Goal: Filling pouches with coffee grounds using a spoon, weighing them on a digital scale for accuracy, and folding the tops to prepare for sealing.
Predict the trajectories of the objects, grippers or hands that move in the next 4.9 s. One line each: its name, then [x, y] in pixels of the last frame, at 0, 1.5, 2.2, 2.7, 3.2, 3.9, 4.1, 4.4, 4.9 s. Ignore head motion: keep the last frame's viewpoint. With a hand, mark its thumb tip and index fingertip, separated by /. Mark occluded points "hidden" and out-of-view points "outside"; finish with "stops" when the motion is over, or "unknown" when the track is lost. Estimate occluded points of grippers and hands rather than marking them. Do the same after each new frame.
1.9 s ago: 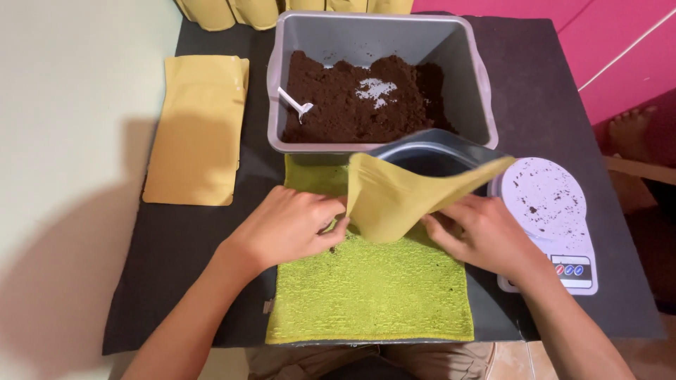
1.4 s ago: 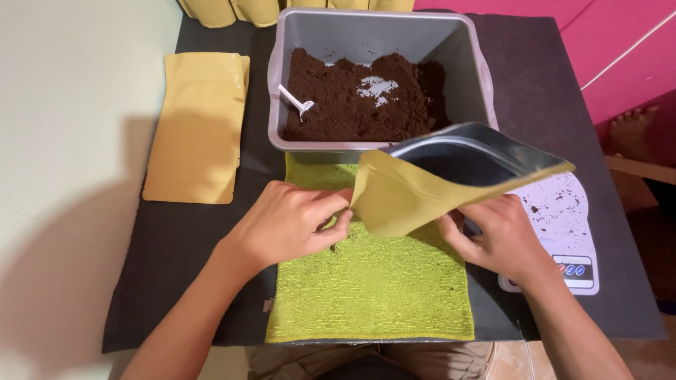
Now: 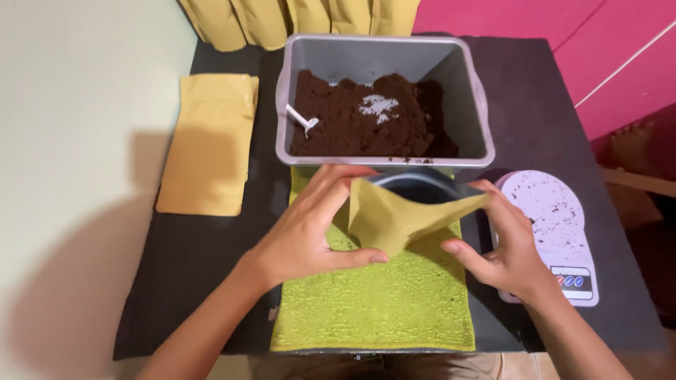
filled kraft paper pouch: [405, 213] [414, 221] [412, 223] [414, 228] [407, 216] [399, 211] [395, 212] stops
left hand: [384, 263]/[381, 182] [423, 206]/[419, 189] [427, 207]/[409, 196] [441, 204]/[430, 195] [407, 191]/[390, 186] [366, 180]/[352, 180] [373, 186]/[355, 182] [389, 189]/[366, 186] [394, 191]/[373, 189]
right hand: [444, 242]/[450, 199] [446, 215]/[449, 211] [441, 227]/[451, 219] [451, 223]/[461, 220] [452, 210]/[463, 210] [424, 197]/[435, 199] [409, 196]/[422, 195] [404, 197]/[423, 200] [401, 202]/[404, 195]

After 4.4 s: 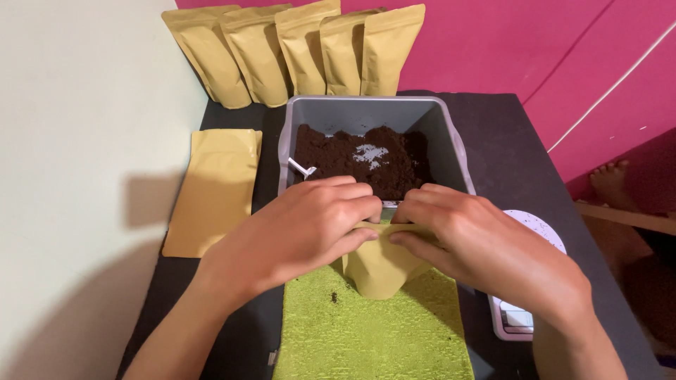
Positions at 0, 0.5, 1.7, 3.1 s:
filled kraft paper pouch: [381, 260] [381, 261] [400, 258] [393, 250]
left hand: [377, 238]/[357, 235] [381, 240]/[363, 238] [403, 246]/[397, 231] [398, 233]/[379, 239]
right hand: [391, 245]/[409, 247] [388, 249]/[391, 242] [437, 253]/[454, 255] [420, 242]/[436, 246]

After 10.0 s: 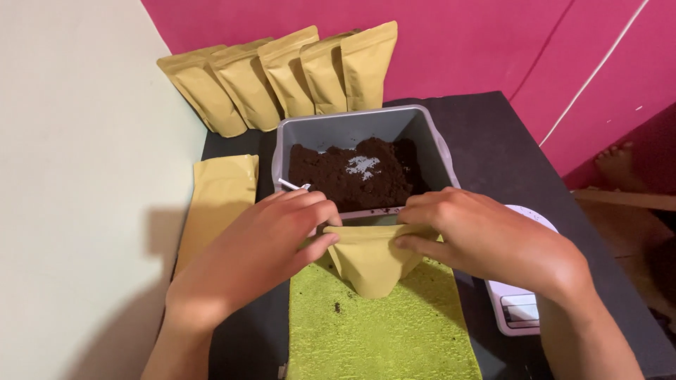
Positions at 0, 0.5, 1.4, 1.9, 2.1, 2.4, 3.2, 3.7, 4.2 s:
filled kraft paper pouch: [375, 256] [383, 245] [518, 138] [515, 132] [491, 152] [403, 160] [254, 86] [201, 75] [192, 99]
left hand: [338, 239]/[323, 240] [352, 231]/[335, 231] [303, 225]/[301, 213] [290, 226]/[290, 219] [289, 223]/[291, 219] [288, 223]/[291, 219] [294, 225]/[298, 225] stops
right hand: [393, 248]/[427, 256] [406, 230]/[410, 228] [581, 93]/[579, 94] [576, 91]/[574, 88] [543, 107]/[542, 102] [435, 108]/[439, 107] [252, 18]/[251, 2] [202, 22]/[187, 19] [197, 54]/[186, 58]

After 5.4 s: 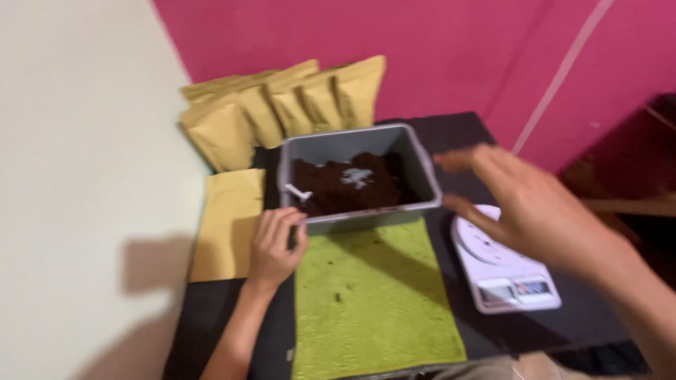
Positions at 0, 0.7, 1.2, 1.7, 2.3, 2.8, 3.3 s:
white digital kitchen scale: [501, 262] [500, 258] [515, 237] [321, 181] [308, 147] [311, 148] [303, 149]
left hand: [301, 223]/[304, 218] [507, 313]/[462, 269] [505, 310]/[463, 255] [338, 229]/[318, 189] [322, 215]/[317, 184] [315, 215]/[306, 186] [316, 220]/[306, 190]
right hand: [445, 205]/[441, 166] [542, 273]/[536, 262] [575, 259]/[558, 245] [367, 226]/[333, 221] [346, 255]/[342, 207] [359, 230]/[325, 178] [345, 223]/[307, 169]

